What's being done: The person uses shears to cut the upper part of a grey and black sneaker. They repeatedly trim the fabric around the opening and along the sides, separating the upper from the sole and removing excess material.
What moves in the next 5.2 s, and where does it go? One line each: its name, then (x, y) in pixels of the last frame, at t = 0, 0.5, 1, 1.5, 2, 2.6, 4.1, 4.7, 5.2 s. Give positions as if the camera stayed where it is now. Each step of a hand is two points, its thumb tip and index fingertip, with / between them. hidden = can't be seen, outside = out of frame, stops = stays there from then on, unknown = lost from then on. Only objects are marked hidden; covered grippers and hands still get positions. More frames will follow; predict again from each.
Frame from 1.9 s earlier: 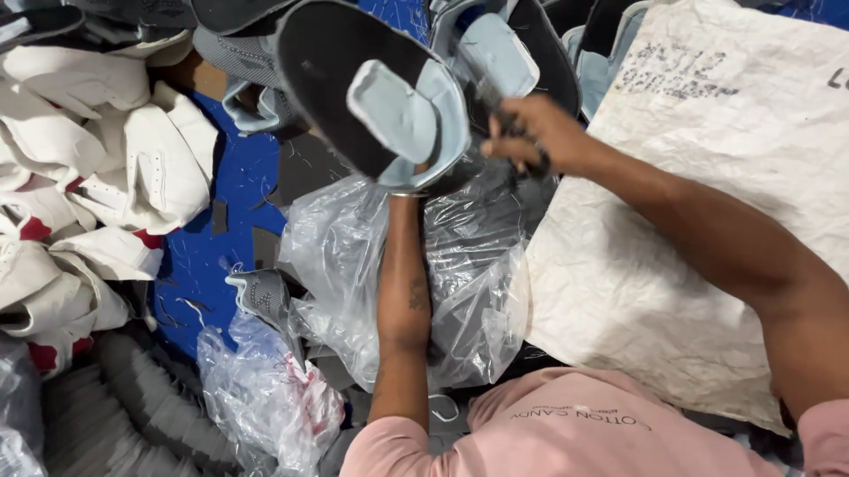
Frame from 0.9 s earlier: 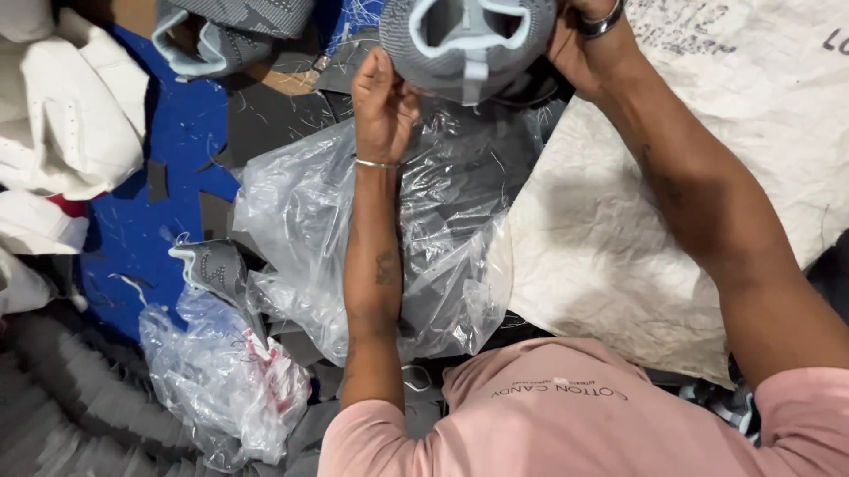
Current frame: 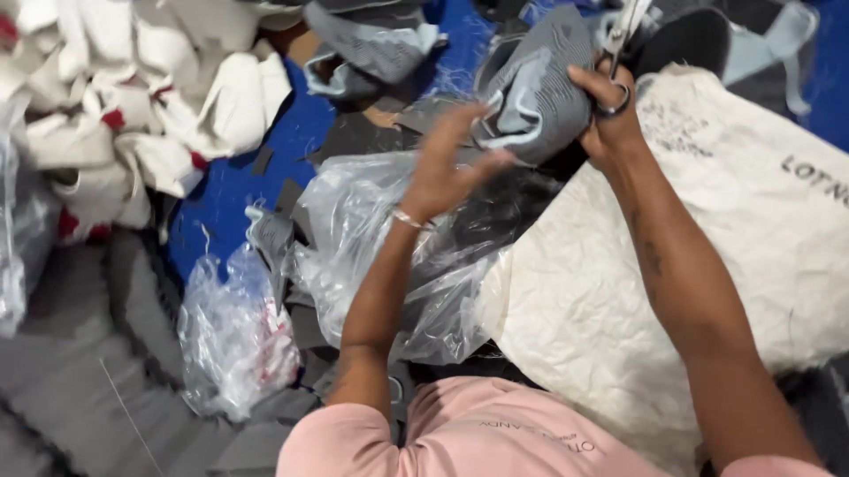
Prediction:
black-handled metal shears: (621, 42) (536, 86) (493, 88) (498, 94) (494, 102) (499, 105) (494, 109) (498, 111) (500, 115)
grey and black sneaker upper with light blue lining: (537, 90) (406, 57) (427, 56) (455, 66) (447, 74) (451, 75) (453, 77) (455, 71) (455, 80)
left hand: (507, 157)/(489, 112) (418, 91)/(412, 75) (421, 92)/(419, 81) (430, 94)/(435, 83) (423, 90)/(430, 85) (429, 93)/(434, 90) (423, 96)/(427, 75) (426, 95)/(432, 77) (429, 99)/(433, 83)
right hand: (576, 71)/(566, 49) (519, 117)/(548, 66) (512, 131)/(530, 109) (508, 131)/(530, 123) (499, 141)/(519, 119) (503, 138)/(519, 125) (497, 143)/(517, 136) (495, 150)/(504, 105) (500, 153)/(513, 133)

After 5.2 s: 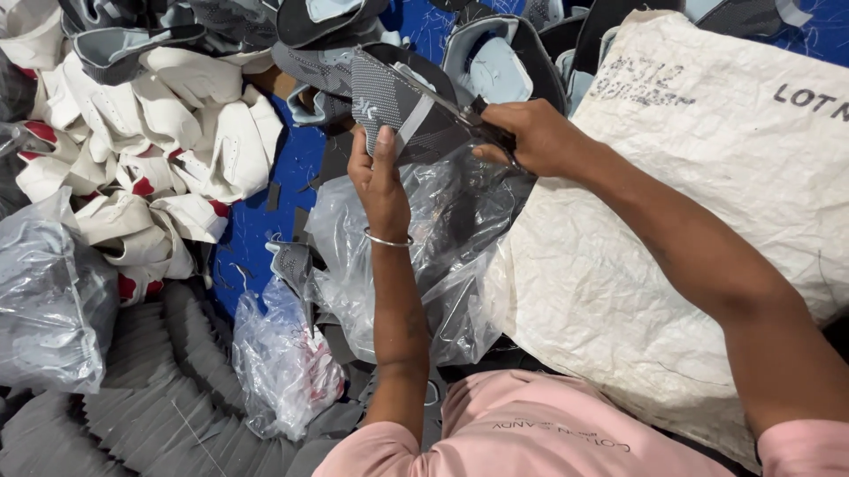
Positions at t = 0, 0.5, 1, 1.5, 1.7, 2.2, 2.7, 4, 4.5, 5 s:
black-handled metal shears: (467, 121) (461, 125) (466, 117) (518, 112) (502, 90) (565, 4) (557, 9) (531, 49) (569, 16) (514, 48)
grey and black sneaker upper with light blue lining: (406, 103) (401, 102) (401, 99) (483, 21) hidden hidden hidden hidden hidden hidden
grey and black sneaker upper with light blue lining: (500, 69) (500, 69) (500, 69) (500, 69) (500, 69) (485, 93) (421, 96) (489, 126) (501, 59) (382, 100)
left hand: (383, 130)/(387, 110) (375, 130)/(384, 123) (374, 126)/(383, 117) (507, 103)/(502, 74) (734, 387)/(824, 378) (541, 68)/(524, 42) (434, 81)/(418, 41) (478, 134)/(456, 109) (462, 118)/(464, 102) (383, 127)/(377, 111)
right hand: (474, 160)/(487, 133) (469, 175)/(479, 137) (474, 158)/(495, 137) (515, 121)/(523, 102) (513, 113)/(525, 93) (535, 37)/(543, 41) (529, 52)/(540, 51) (515, 110)/(501, 83) (543, 68)/(520, 32) (505, 109)/(508, 70)

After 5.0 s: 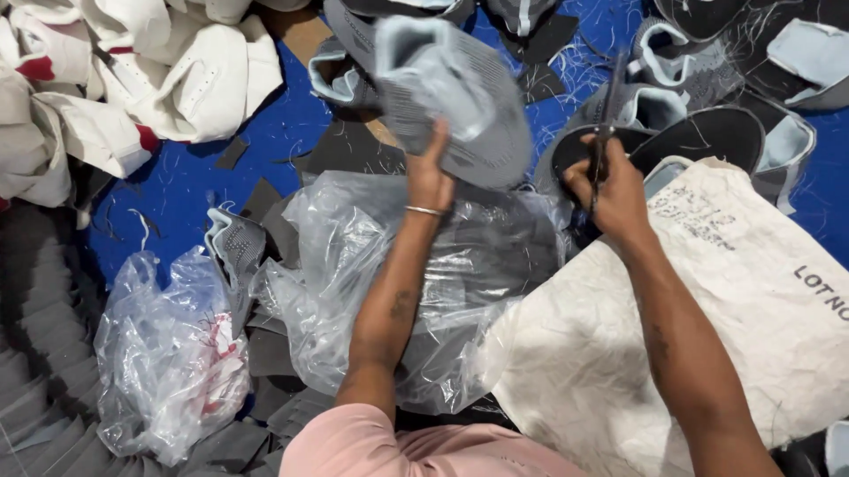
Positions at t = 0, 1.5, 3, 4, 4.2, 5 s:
black-handled metal shears: (605, 130) (594, 140) (611, 145) (620, 137) (633, 144) (575, 167)
grey and black sneaker upper with light blue lining: (451, 103) (501, 114) (565, 190) (564, 143) (529, 110) (484, 138)
left hand: (442, 129)/(436, 110) (469, 137)/(475, 122) (535, 219)/(531, 188) (539, 177)/(518, 182) (522, 153)/(506, 161) (516, 145)/(507, 147)
right hand: (570, 175)/(587, 144) (572, 178)/(591, 159) (586, 178)/(582, 169) (603, 163)/(594, 155) (597, 173)/(613, 150) (583, 193)/(597, 169)

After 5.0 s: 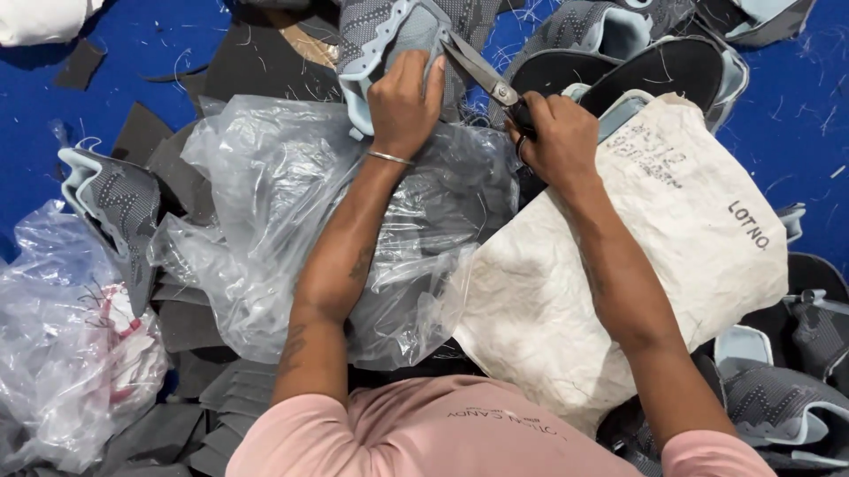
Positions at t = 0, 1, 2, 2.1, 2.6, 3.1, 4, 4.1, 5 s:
black-handled metal shears: (503, 93) (583, 55) (508, 125) (497, 136) (577, 73) (603, 56) (593, 55) (588, 55) (594, 64)
grey and black sneaker upper with light blue lining: (405, 50) (494, 79) (444, 55) (443, 54) (457, 62) (494, 90) (498, 82) (493, 80) (514, 57)
left hand: (440, 61)/(428, 64) (509, 126)/(488, 104) (438, 60)/(430, 61) (434, 57)/(427, 58) (451, 73)/(444, 75) (404, 48)/(400, 26) (423, 42)/(414, 50) (439, 60)/(425, 61) (457, 75)/(461, 59)
right hand: (508, 125)/(526, 97) (549, 108)/(534, 75) (544, 160)/(503, 163) (531, 157)/(495, 171) (547, 127)/(549, 107) (567, 101)/(556, 68) (556, 113)/(543, 64) (550, 113)/(535, 71) (533, 104)/(541, 67)

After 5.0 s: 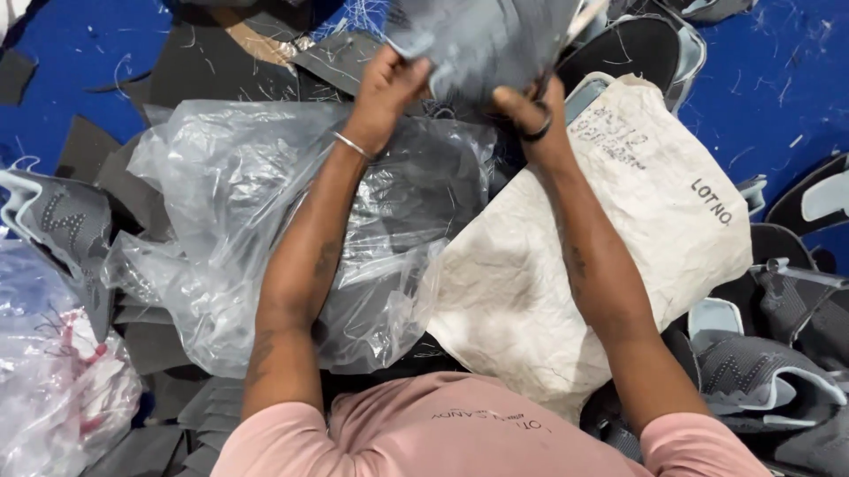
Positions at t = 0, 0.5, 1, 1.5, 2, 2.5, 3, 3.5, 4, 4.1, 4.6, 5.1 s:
black-handled metal shears: (557, 53) (532, 118) (503, 72) (478, 81) (483, 75) (490, 70) (486, 72) (495, 74) (550, 61) (557, 60) (554, 54) (537, 58)
grey and black sneaker upper with light blue lining: (478, 46) (492, 53) (363, 33) (382, 29) (386, 33) (381, 34) (400, 31) (397, 39) (445, 44) (472, 50) (474, 57) (472, 63)
left hand: (421, 65)/(424, 49) (429, 68)/(440, 68) (358, 28)/(376, 20) (387, 41)/(402, 31) (394, 44)/(406, 29) (392, 43)/(404, 33) (391, 41)/(408, 37) (400, 49)/(415, 41) (453, 89)/(460, 76) (471, 102)/(479, 90) (481, 113)/(481, 67) (477, 106)/(469, 101)
right hand: (499, 94)/(505, 56) (502, 90)/(523, 47) (487, 102)/(513, 74) (476, 109)/(492, 92) (483, 110)/(503, 77) (492, 106)/(511, 71) (476, 111)/(504, 73) (487, 113)/(511, 83) (508, 96)/(524, 77) (510, 98)/(525, 75) (515, 105)/(523, 73) (514, 116)/(517, 87)

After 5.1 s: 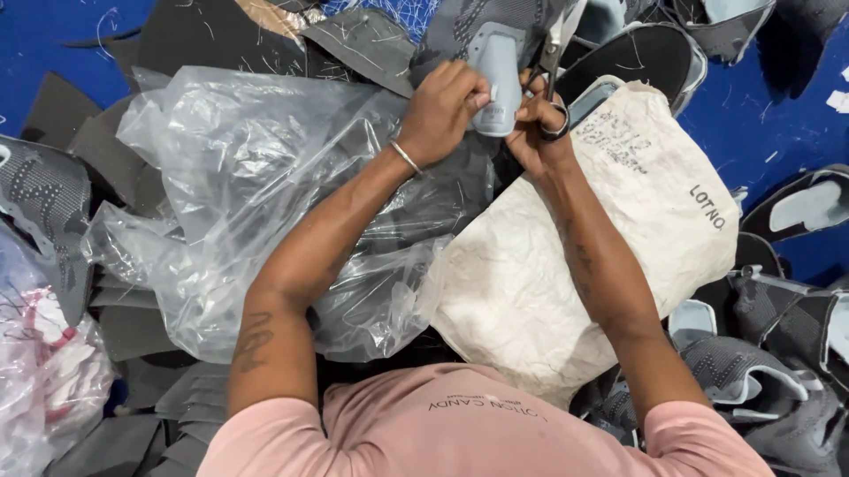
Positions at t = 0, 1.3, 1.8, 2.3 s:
black-handled metal shears: (550, 53) (492, 69) (491, 69) (485, 71)
grey and black sneaker upper with light blue lining: (486, 53) (403, 13) stops
left hand: (488, 98)/(480, 92) (414, 31)/(415, 31) (407, 24)/(410, 24) (411, 25)/(413, 30)
right hand: (523, 111)/(528, 81) (497, 101)/(515, 69) (499, 101)/(514, 66) (483, 102)/(506, 70)

